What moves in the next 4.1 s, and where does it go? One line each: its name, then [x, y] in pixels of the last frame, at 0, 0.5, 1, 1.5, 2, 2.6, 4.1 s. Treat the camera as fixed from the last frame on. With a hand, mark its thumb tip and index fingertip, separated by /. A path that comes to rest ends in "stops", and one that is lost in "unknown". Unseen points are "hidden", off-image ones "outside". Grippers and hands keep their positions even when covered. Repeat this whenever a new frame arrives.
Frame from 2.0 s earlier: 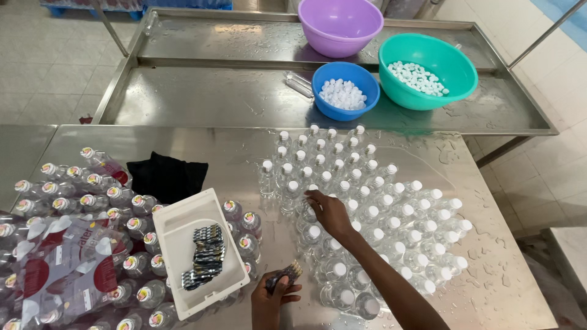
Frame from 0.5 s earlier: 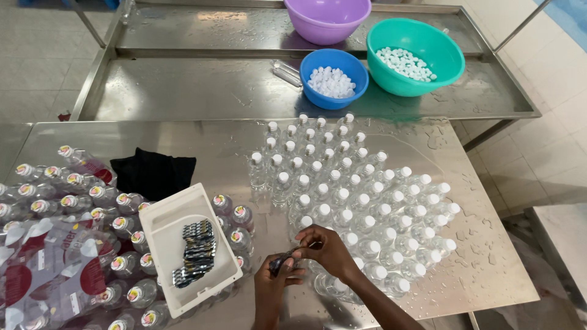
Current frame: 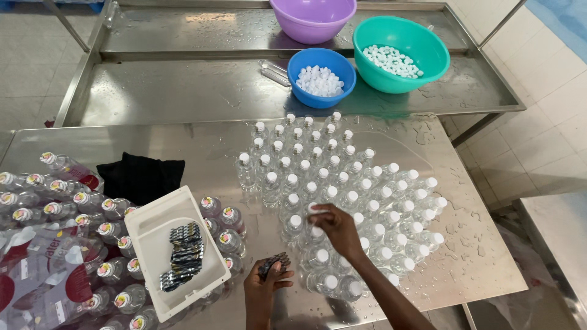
clear striped cap seal: hidden hidden hidden [290, 252] [305, 255] [330, 178] hidden
left hand: [278, 263]/[280, 262] [271, 272]/[272, 269] [275, 271]/[275, 268] [287, 260]/[287, 257] [294, 262]/[295, 261] [284, 264]/[283, 264] [289, 261]/[289, 261]
right hand: [313, 219]/[312, 209] [316, 205]/[314, 199] [311, 215]/[313, 194] [288, 258]/[290, 247] [303, 253]/[299, 239] [332, 183]/[329, 176] [325, 206]/[325, 193]

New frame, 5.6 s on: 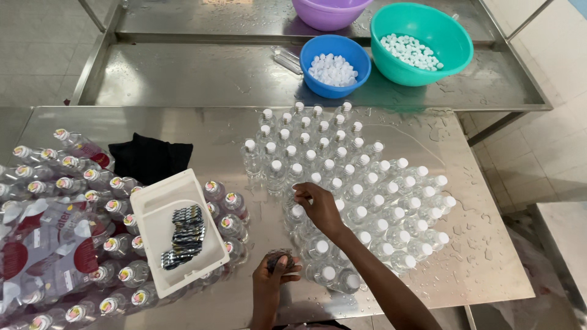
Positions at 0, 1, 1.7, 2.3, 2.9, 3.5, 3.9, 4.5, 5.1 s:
bunch of dark striped cap seals: [279, 259] [268, 261] [268, 261] [269, 261] [267, 263] [261, 265] [260, 267] [266, 265] [279, 262]
clear striped cap seal: [297, 192] [296, 205] [297, 208] stops
left hand: [283, 257]/[288, 255] [272, 258]/[278, 257] [273, 260]/[279, 258] [273, 259]/[279, 257] [271, 259]/[276, 258] [266, 262]/[272, 260] [266, 263]/[271, 262] [271, 261]/[276, 260] [290, 258]/[291, 256]
right hand: [296, 199]/[295, 188] [297, 216]/[294, 211] [297, 215]/[297, 208] [295, 218]/[296, 192] [305, 218]/[293, 202] [299, 219]/[291, 209] [303, 216]/[293, 206] [305, 219]/[291, 204] [292, 248]/[295, 237]

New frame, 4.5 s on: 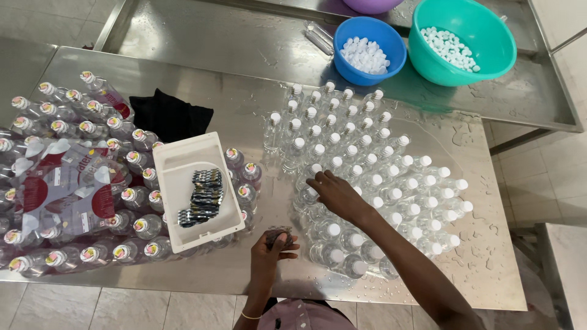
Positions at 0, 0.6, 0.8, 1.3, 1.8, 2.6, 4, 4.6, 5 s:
bunch of dark striped cap seals: [278, 237] [292, 236] [290, 238] [286, 238] [287, 239] [287, 239] [312, 234] [310, 237] [306, 237]
clear striped cap seal: hidden [305, 221] [330, 210] [358, 173] stops
clear striped cap seal: hidden hidden hidden hidden hidden hidden [326, 231] [379, 183] [381, 169]
left hand: [284, 234]/[288, 235] [304, 234]/[304, 233] [301, 235]/[301, 235] [296, 236]/[296, 236] [298, 236]/[297, 237] [296, 236]/[295, 237] [316, 232]/[318, 232] [312, 235]/[313, 235] [307, 235]/[307, 236]
right hand: [321, 199]/[309, 182] [308, 225]/[312, 215] [333, 214]/[336, 205] [364, 180]/[362, 173] [366, 181]/[362, 173] [356, 197]/[353, 183] [331, 233]/[331, 216] [380, 185]/[383, 179] [384, 172]/[383, 163]

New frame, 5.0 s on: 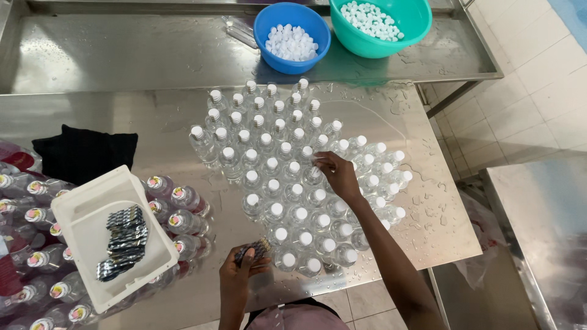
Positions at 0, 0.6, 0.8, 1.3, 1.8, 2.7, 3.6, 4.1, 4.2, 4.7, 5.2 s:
bunch of dark striped cap seals: [251, 250] [254, 249] [254, 249] [264, 238] [273, 236] [259, 244] [280, 225] [283, 233] [283, 234] [278, 230] [264, 234]
clear striped cap seal: hidden hidden hidden [279, 228] [293, 228] [333, 157] stops
clear striped cap seal: hidden hidden hidden hidden hidden hidden [295, 219] [297, 226] [298, 226] [301, 215] [348, 133]
left hand: [251, 249]/[254, 249] [253, 248]/[256, 247] [252, 248]/[256, 247] [267, 236]/[270, 235] [275, 234]/[277, 233] [258, 241]/[258, 241] [283, 223]/[285, 222] [287, 231]/[288, 229] [287, 231]/[288, 231] [286, 227]/[285, 226] [267, 231]/[265, 230]
right hand: [318, 164]/[316, 155] [314, 177]/[323, 167] [311, 179]/[313, 160] [278, 235]/[281, 219] [296, 227]/[294, 217] [332, 162]/[334, 153] [296, 218]/[300, 204] [301, 223]/[299, 210] [300, 224]/[298, 211] [306, 215]/[301, 205] [355, 135]/[350, 126]

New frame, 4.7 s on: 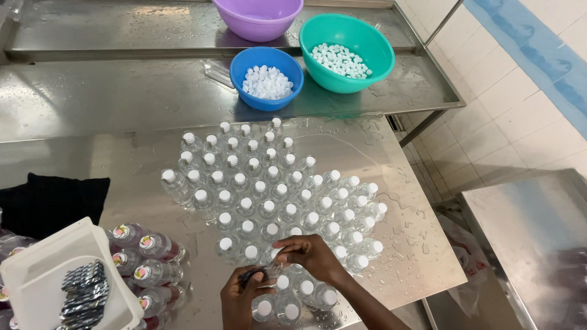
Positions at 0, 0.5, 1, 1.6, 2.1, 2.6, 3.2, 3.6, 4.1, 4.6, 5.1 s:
bunch of dark striped cap seals: [252, 275] [239, 279] [231, 283] [227, 285] [227, 283] [227, 283] [242, 268] [247, 268] [250, 273] [236, 280] [235, 283]
clear striped cap seal: [273, 258] [319, 170] [324, 172] [317, 169] [319, 177] stops
clear striped cap seal: hidden hidden hidden hidden hidden hidden hidden [262, 260] [273, 262] [331, 169] [339, 163]
left hand: [260, 271]/[260, 270] [241, 276]/[240, 274] [233, 280]/[232, 277] [228, 282]/[229, 280] [229, 280]/[230, 279] [228, 280]/[229, 279] [244, 266]/[245, 264] [256, 263]/[258, 262] [262, 270]/[259, 268] [244, 276]/[240, 276] [240, 279]/[237, 278]
right hand: [280, 257]/[274, 247] [327, 171]/[321, 163] [324, 175]/[324, 164] [318, 171]/[318, 158] [318, 180]/[319, 172] [316, 185]/[315, 172] [313, 191]/[316, 177] [263, 262]/[266, 247] [279, 262]/[276, 250] [334, 167]/[336, 160] [339, 160]/[344, 153]

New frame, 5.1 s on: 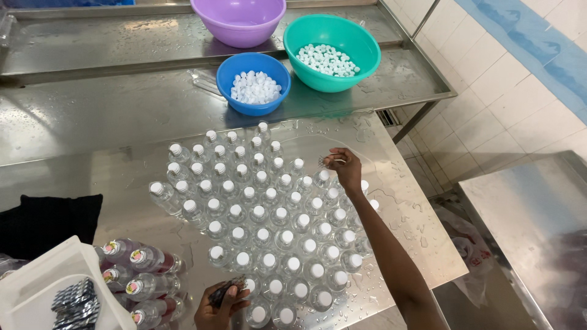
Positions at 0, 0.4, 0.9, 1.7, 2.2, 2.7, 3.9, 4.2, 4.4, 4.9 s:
bunch of dark striped cap seals: [227, 290] [227, 290] [226, 291] [230, 288] [231, 291] [218, 308] [188, 323] [186, 325] [185, 325] [205, 310]
clear striped cap seal: [326, 162] [325, 169] [325, 175] stops
clear striped cap seal: hidden hidden hidden hidden [247, 282] [247, 293] [236, 262] [238, 260] [240, 259] [233, 264]
left hand: [233, 286]/[230, 284] [232, 286]/[230, 286] [231, 287]/[229, 287] [238, 282]/[237, 279] [243, 287]/[243, 284] [230, 303]/[228, 299] [201, 318]/[201, 313] [199, 320]/[199, 317] [197, 320]/[198, 316] [217, 305]/[219, 303]
right hand: [325, 159]/[330, 152] [327, 167]/[328, 159] [324, 181]/[328, 172] [296, 212]/[293, 206] [249, 283]/[256, 274] [251, 287]/[252, 275] [238, 270]/[242, 260] [238, 268]/[234, 254] [240, 268]/[236, 253] [211, 326]/[214, 302]

